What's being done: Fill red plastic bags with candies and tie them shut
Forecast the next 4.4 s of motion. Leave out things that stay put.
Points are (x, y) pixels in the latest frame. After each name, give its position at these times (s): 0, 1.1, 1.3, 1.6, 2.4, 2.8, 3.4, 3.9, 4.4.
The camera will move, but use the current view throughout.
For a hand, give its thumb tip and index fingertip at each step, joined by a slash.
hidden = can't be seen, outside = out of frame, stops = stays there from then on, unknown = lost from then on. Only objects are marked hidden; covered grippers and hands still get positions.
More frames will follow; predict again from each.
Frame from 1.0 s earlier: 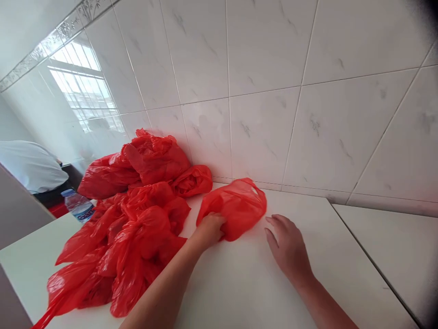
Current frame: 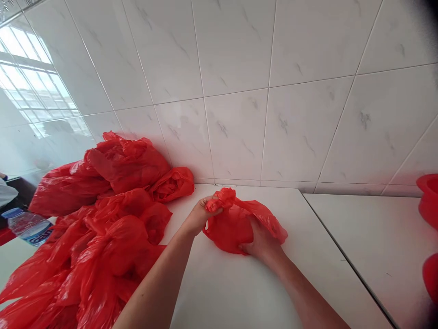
crumpled red plastic bag: (221, 199) (193, 204) (199, 215) (220, 253) (236, 245) (277, 263) (267, 258) (273, 246) (272, 243)
red plastic bag: (243, 228) (253, 217) (255, 211) (226, 194) (204, 202) stops
left hand: (224, 207)/(221, 208) (187, 193)/(194, 193) unknown
right hand: (243, 244)/(244, 214) (259, 226)/(259, 235) (261, 223)/(261, 233) (231, 206)/(231, 207) (244, 266)/(243, 261) (298, 255)/(299, 250) (309, 249)/(310, 250) (310, 243)/(305, 243) (297, 258)/(288, 247)

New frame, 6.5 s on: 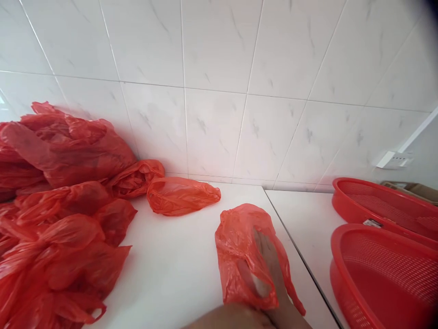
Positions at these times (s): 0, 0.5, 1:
crumpled red plastic bag: hidden (225, 232) (236, 253)

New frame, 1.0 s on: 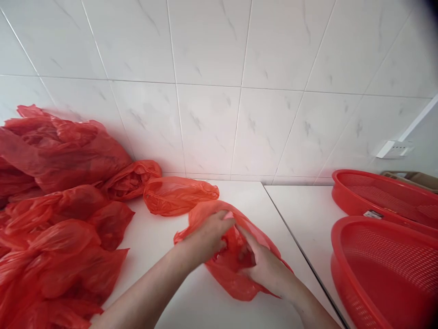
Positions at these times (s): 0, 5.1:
crumpled red plastic bag: (234, 251) (231, 237)
left hand: (216, 239)/(228, 233) (200, 236)/(193, 223)

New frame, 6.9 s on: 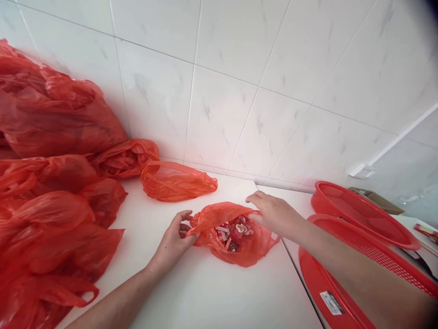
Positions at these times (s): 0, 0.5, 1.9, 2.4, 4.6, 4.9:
crumpled red plastic bag: (233, 234) (232, 235) (243, 216) (231, 216) (29, 192) (31, 187)
left hand: (196, 229)/(192, 214) (189, 207)/(186, 198) (241, 194)/(246, 189) (223, 183)/(221, 190) (55, 191)/(27, 155) (147, 188)/(140, 157)
right hand: (253, 213)/(248, 206) (272, 210)/(277, 211) (250, 170)/(245, 188) (238, 193)/(231, 189) (228, 198)/(226, 198) (228, 198)/(225, 198)

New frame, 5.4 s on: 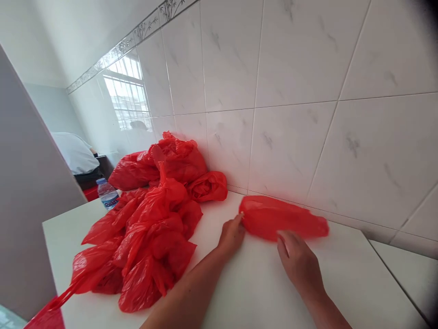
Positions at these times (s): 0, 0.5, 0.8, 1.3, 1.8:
red plastic bag: (279, 219) (284, 240) (279, 244) (286, 260) (308, 272)
left hand: (242, 233)/(245, 218) (245, 225)/(238, 230) (241, 222)/(241, 217) (285, 297)/(277, 297) (272, 262)/(274, 268)
right hand: (282, 240)/(278, 234) (296, 241)/(294, 246) (292, 254)/(300, 263) (308, 240)/(311, 256) (321, 247)/(323, 260)

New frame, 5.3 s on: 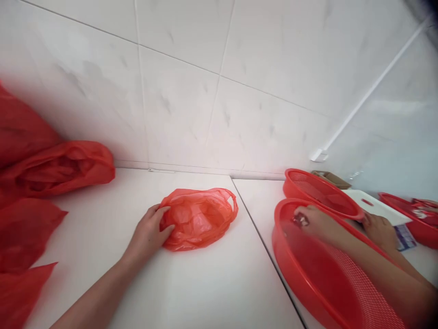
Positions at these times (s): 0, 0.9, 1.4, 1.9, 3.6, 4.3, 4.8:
red plastic bag: (198, 219) (195, 218) (191, 217) (193, 216) (188, 217) (199, 218) (194, 218)
handful of red wrapped candies: (300, 219) (196, 214) (196, 214) (196, 214) (196, 214) (196, 214) (190, 215)
red and silver wrapped candies: hidden hidden hidden (302, 208) (204, 213) stops
red and gold wrapped candy: hidden hidden hidden hidden (305, 230) (173, 221) (170, 219)
left hand: (170, 223)/(169, 209) (171, 223)/(168, 207) (171, 221)/(168, 207) (171, 221)/(167, 207) (172, 222)/(167, 208) (168, 227)/(170, 208) (155, 220)/(158, 197)

